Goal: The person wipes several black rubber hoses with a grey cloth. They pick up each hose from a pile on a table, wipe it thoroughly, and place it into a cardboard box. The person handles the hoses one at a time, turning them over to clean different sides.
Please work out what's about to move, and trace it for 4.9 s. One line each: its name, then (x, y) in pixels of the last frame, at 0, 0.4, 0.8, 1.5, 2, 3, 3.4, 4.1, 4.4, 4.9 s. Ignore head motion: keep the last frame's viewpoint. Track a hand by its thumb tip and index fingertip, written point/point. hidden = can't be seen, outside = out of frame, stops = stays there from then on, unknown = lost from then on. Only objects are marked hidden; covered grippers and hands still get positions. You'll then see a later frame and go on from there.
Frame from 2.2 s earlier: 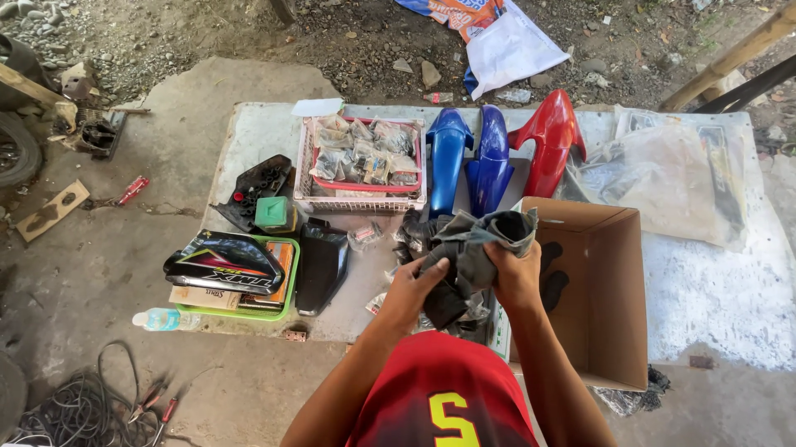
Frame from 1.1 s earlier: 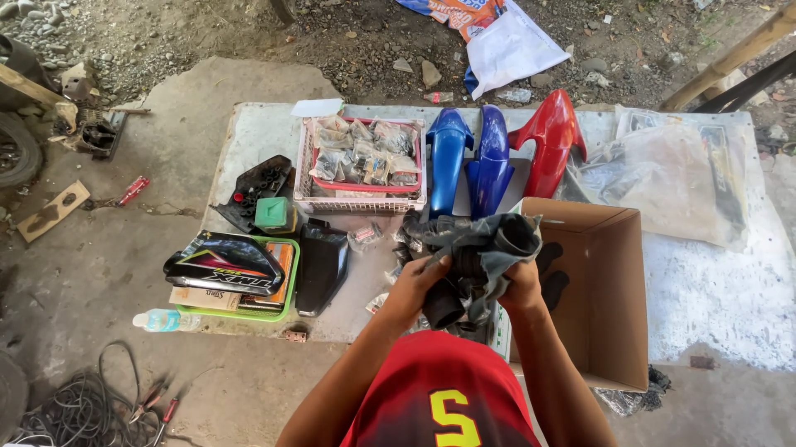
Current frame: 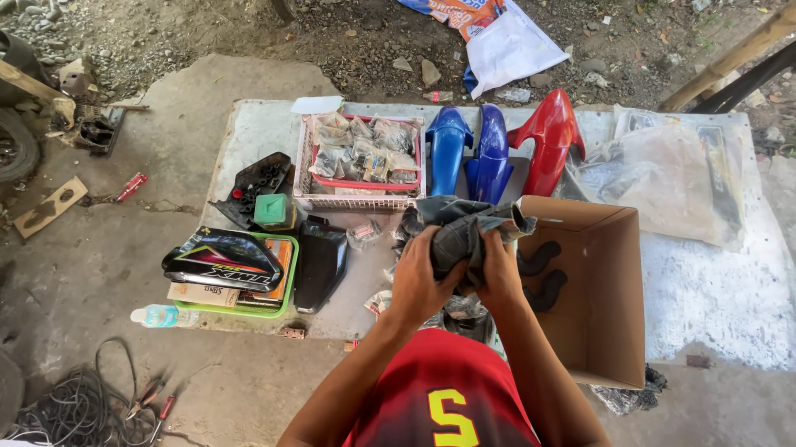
grey cloth: (460, 236) (481, 229) (472, 232) (499, 235) (455, 248) (446, 252) (449, 252) (444, 237) (464, 233) (457, 252)
black ribbed rubber hose: (475, 242) (484, 233) (493, 238) (473, 223) (445, 211) (454, 226) (447, 221) (416, 207) (437, 219) (460, 224)
left hand: (466, 263)/(438, 228) (471, 274)/(454, 222) (461, 259)/(455, 241) (469, 256)/(445, 227) (431, 229)/(415, 231) (445, 251)/(422, 238) (437, 247)/(415, 233) (405, 225)/(398, 236) (441, 248)/(415, 237) (443, 255)/(430, 246)
right hand: (485, 220)/(493, 216) (495, 216)/(492, 224) (503, 235)/(494, 226) (466, 235)/(472, 233) (424, 286)/(438, 276) (429, 288)/(438, 250) (435, 296)/(442, 263) (451, 273)/(460, 224) (462, 240)/(456, 220) (446, 241)/(455, 245)

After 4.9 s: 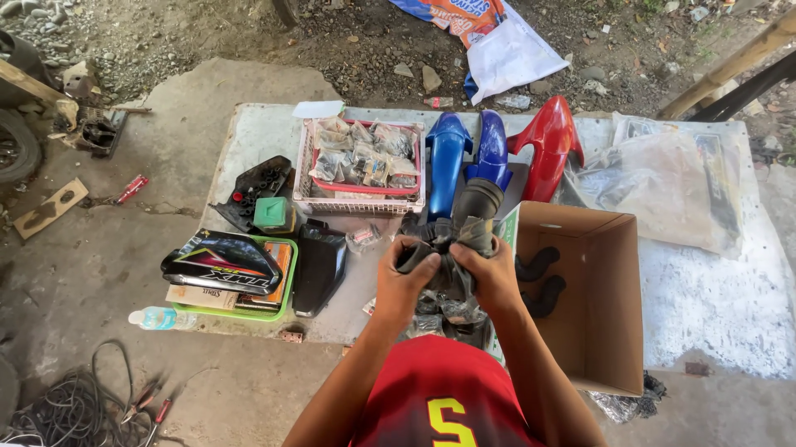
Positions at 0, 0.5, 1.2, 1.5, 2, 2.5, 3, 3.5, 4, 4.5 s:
grey cloth: (458, 255) (460, 263) (459, 268) (447, 233) (495, 284) (545, 337) (554, 314) (503, 281) (500, 269) (491, 292)
black ribbed rubber hose: (460, 226) (464, 232) (468, 236) (474, 238) (481, 258) (518, 322) (539, 280) stops
left hand: (444, 257)/(431, 248) (454, 261)/(428, 236) (443, 243)/(440, 250) (473, 281)/(460, 247) (460, 250)/(456, 246) (527, 303)/(508, 302) (531, 297)/(525, 297) (475, 294)/(471, 291) (469, 285)/(471, 276) (471, 283)/(471, 275)
right hand: (447, 243)/(456, 248) (447, 235)/(457, 235) (452, 253)/(461, 227) (459, 232)/(462, 236) (489, 261)/(491, 267) (546, 313)/(541, 324) (550, 304)/(547, 313) (484, 281)/(495, 272) (484, 273)/(497, 264) (483, 293)/(488, 266)

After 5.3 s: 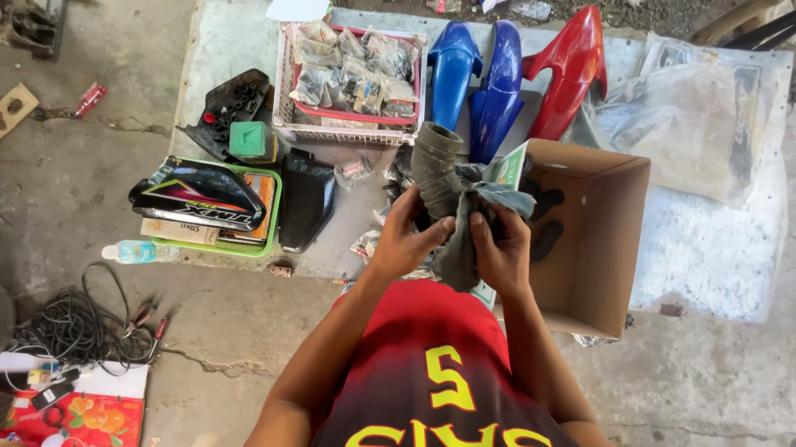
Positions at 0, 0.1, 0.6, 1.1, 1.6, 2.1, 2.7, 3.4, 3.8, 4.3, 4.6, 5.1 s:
grey cloth: (470, 233) (468, 233) (498, 250) (491, 263) (487, 229) (497, 208) (521, 219) (507, 211) (500, 207) (484, 207) (497, 206) (506, 228)
black ribbed rubber hose: (438, 184) (438, 189) (455, 197) (455, 207) (452, 196) (472, 219) (485, 235) (478, 218) (468, 241) (444, 220) (448, 199) (445, 189)
left hand: (462, 230)/(451, 200) (474, 236)/(456, 195) (483, 243)/(460, 203) (472, 250)/(453, 204) (471, 236)/(440, 194) (485, 257)/(461, 197) (494, 282)/(477, 233) (494, 247)/(470, 200) (480, 250)/(482, 239) (434, 192)/(443, 209) (431, 181)/(411, 175) (443, 184)/(404, 121)
right hand: (471, 218)/(474, 204) (472, 216)/(469, 190) (471, 201)/(475, 184) (478, 208)/(475, 201) (481, 215)/(467, 201) (489, 193)/(535, 153) (491, 197)/(513, 177) (488, 165)/(512, 156) (470, 193)/(506, 145) (453, 197)/(485, 171) (478, 187)/(503, 167) (489, 187)/(506, 168)

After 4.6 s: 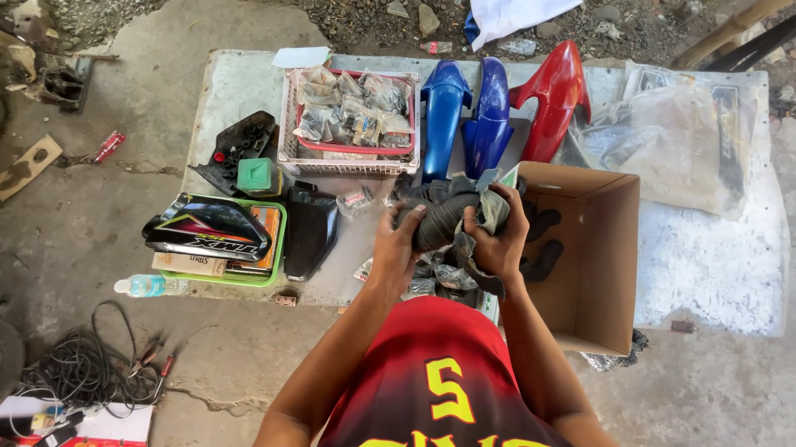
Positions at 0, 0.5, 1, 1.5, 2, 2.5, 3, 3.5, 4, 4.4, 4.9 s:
grey cloth: (485, 223) (496, 246) (496, 248) (471, 227) (477, 231) (494, 243) (477, 217) (494, 233) (436, 194) (439, 220) (458, 291)
black ribbed rubber hose: (440, 220) (436, 208) (432, 207) (426, 206) (429, 204) (440, 217) (432, 224) (428, 207) (400, 183) (416, 190) (442, 216)
left hand: (424, 203)/(407, 201) (432, 199)/(395, 146) (415, 189)/(384, 136) (406, 188)/(383, 167) (407, 185)/(379, 163) (434, 216)/(413, 162) (407, 203)/(403, 202) (426, 210)/(396, 178) (416, 186)/(395, 180) (441, 201)/(415, 182) (451, 246)/(462, 196)
right hand: (467, 206)/(488, 187) (478, 208)/(493, 191) (471, 197)/(470, 197) (474, 190)/(474, 192) (487, 191)/(479, 199) (483, 190)/(472, 193) (455, 210)/(478, 198) (505, 175)/(487, 186) (429, 226)/(427, 188) (421, 239)/(440, 224) (446, 304)/(422, 260)

